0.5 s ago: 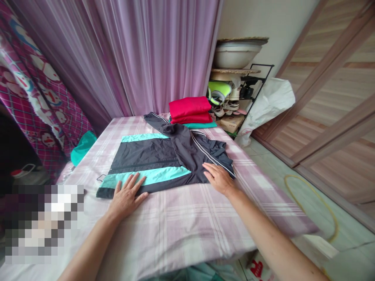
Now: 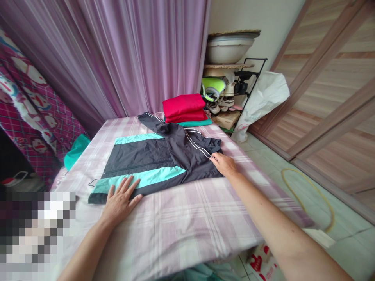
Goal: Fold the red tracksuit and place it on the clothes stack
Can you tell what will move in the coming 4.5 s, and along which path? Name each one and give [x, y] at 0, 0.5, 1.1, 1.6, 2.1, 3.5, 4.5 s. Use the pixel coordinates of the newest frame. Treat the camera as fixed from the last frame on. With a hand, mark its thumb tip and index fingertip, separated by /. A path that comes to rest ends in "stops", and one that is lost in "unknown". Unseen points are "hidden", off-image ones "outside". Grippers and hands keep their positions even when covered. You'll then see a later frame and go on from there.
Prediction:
left hand: [139, 194]/[139, 180] [152, 149]/[151, 143] [145, 118]/[145, 117] [155, 135]/[151, 129] [187, 180]/[188, 167] [130, 184]/[130, 174] [128, 178]/[126, 168]
right hand: [211, 157]/[211, 157] [210, 159]/[211, 159] [212, 158]/[211, 157] [215, 157]/[215, 156] [196, 175]/[192, 165] [205, 169]/[203, 162] [187, 171]/[185, 163]

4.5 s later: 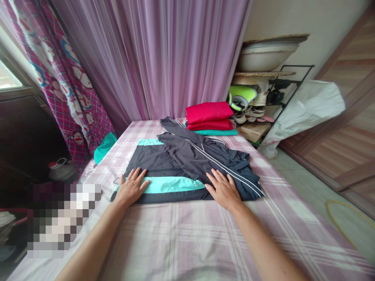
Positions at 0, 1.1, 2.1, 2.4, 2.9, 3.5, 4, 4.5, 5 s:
left hand: [147, 180]/[146, 169] [177, 136]/[182, 137] [142, 140]/[143, 140] [122, 177]/[128, 173] [123, 189]/[135, 184] [160, 177]/[156, 166] [158, 177]/[155, 166] [202, 177]/[199, 167] [152, 174]/[151, 166]
right hand: [207, 184]/[206, 174] [238, 179]/[234, 176] [242, 181]/[236, 178] [241, 181]/[236, 180] [245, 182]/[238, 183] [169, 168]/[170, 159] [222, 179]/[220, 170] stops

